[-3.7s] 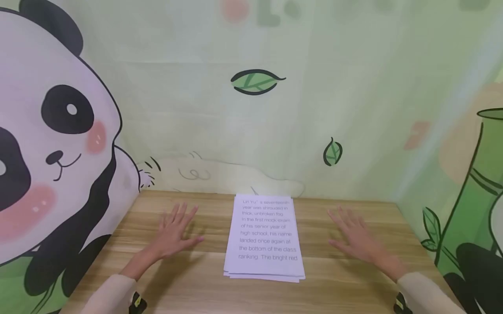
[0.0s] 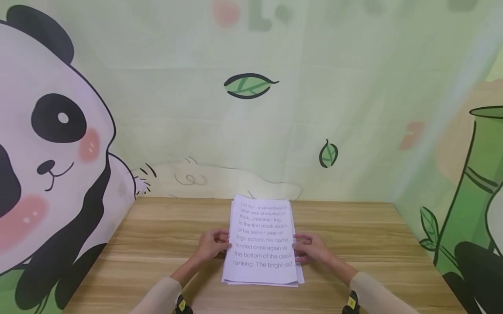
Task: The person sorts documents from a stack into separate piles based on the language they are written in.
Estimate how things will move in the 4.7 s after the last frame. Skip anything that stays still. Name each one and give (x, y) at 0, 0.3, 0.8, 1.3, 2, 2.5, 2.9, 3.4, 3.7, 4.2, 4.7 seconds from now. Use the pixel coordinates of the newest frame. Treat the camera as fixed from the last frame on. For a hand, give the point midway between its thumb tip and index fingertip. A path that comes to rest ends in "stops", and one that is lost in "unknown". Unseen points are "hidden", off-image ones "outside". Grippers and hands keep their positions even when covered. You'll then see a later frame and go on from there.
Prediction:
white sheet with English text: (262, 239) (262, 238) (261, 237) (259, 238) (263, 240) (264, 236) (263, 235) (259, 231) (254, 226) (244, 218) (233, 218)
left hand: (229, 233) (229, 236) (228, 237) (227, 237) (230, 238) (232, 235) (229, 232) (225, 231) (219, 227) (209, 221) (200, 220)
right hand: (287, 235) (287, 238) (286, 236) (285, 238) (288, 239) (290, 237) (290, 235) (287, 233) (284, 227) (276, 218) (266, 219)

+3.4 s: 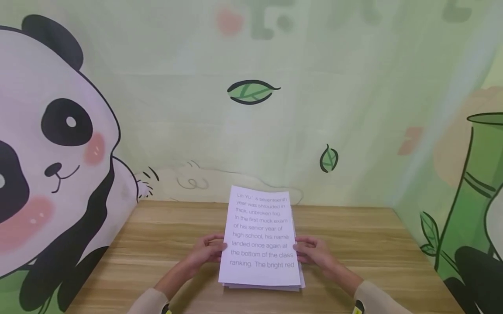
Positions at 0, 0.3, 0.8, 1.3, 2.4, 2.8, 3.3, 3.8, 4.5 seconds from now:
white sheet with English text: (260, 235) (255, 229) (245, 221) (235, 222) (216, 225) (207, 225) (193, 231) (187, 238) (182, 244)
left hand: (226, 234) (221, 230) (210, 224) (201, 223) (183, 227) (176, 227) (163, 233) (158, 237) (153, 242)
right hand: (288, 236) (285, 230) (277, 222) (268, 222) (249, 226) (241, 227) (227, 230) (219, 233) (215, 239)

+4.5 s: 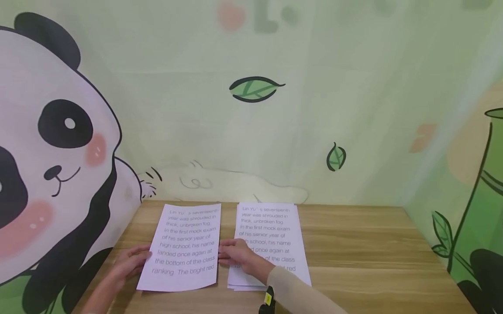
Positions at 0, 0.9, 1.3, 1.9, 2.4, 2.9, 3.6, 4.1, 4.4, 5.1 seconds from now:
white sheet with English text: (269, 244) (269, 244) (269, 244) (269, 244) (269, 244) (268, 244) (269, 247) (268, 243) (267, 238) (258, 227)
left hand: (157, 242) (151, 239) (167, 234) (214, 240) (229, 245) (236, 247) (237, 247) (236, 244) (233, 240) (223, 230)
right hand: (219, 240) (224, 238) (251, 231) (290, 231) (295, 241) (296, 243) (295, 242) (295, 240) (294, 238) (289, 232)

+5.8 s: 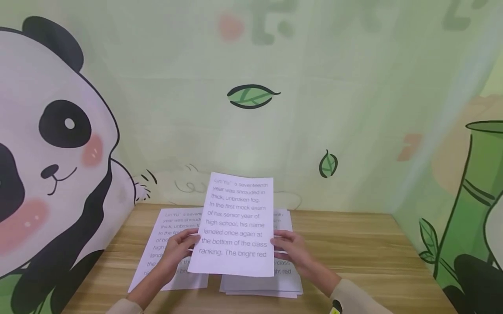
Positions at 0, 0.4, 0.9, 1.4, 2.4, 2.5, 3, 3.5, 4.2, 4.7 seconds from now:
white sheet with English text: (237, 223) (226, 219) (214, 224) (206, 232) (179, 241) (179, 242) (177, 246) stops
left hand: (201, 227) (191, 225) (181, 229) (174, 236) (148, 241) (147, 242) (145, 243) (145, 244) (143, 241) (161, 235)
right hand: (268, 230) (257, 225) (246, 228) (238, 235) (213, 241) (212, 241) (210, 243) (212, 242) (219, 233) (234, 232)

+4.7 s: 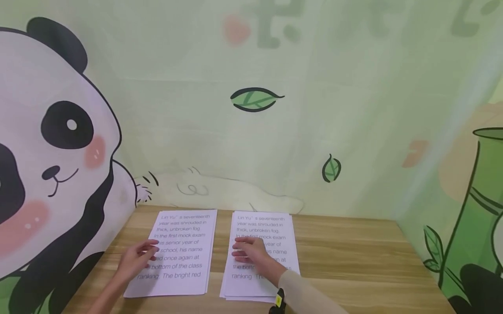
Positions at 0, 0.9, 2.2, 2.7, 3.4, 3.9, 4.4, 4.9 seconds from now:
white sheet with English text: (261, 254) (261, 254) (261, 254) (263, 253) (264, 254) (268, 249) (264, 242) (251, 236)
left hand: (162, 238) (204, 235) (229, 251) (230, 250) (232, 251) (233, 251) (228, 244) (214, 239)
right hand: (235, 235) (270, 237) (292, 251) (292, 250) (291, 253) (295, 251) (292, 245) (280, 242)

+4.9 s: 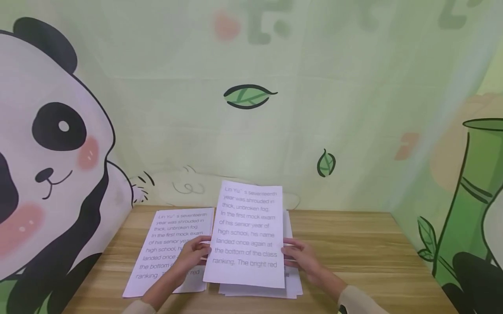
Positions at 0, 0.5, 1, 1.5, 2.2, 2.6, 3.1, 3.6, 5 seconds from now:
white sheet with English text: (248, 233) (233, 231) (221, 230) (208, 229) (189, 237) (183, 241) (177, 247) stops
left hand: (211, 237) (198, 237) (185, 236) (174, 233) (158, 238) (152, 244) (146, 248) (143, 250) (206, 244)
right hand: (277, 238) (263, 235) (253, 232) (240, 231) (223, 236) (215, 239) (209, 241) (208, 246) (263, 237)

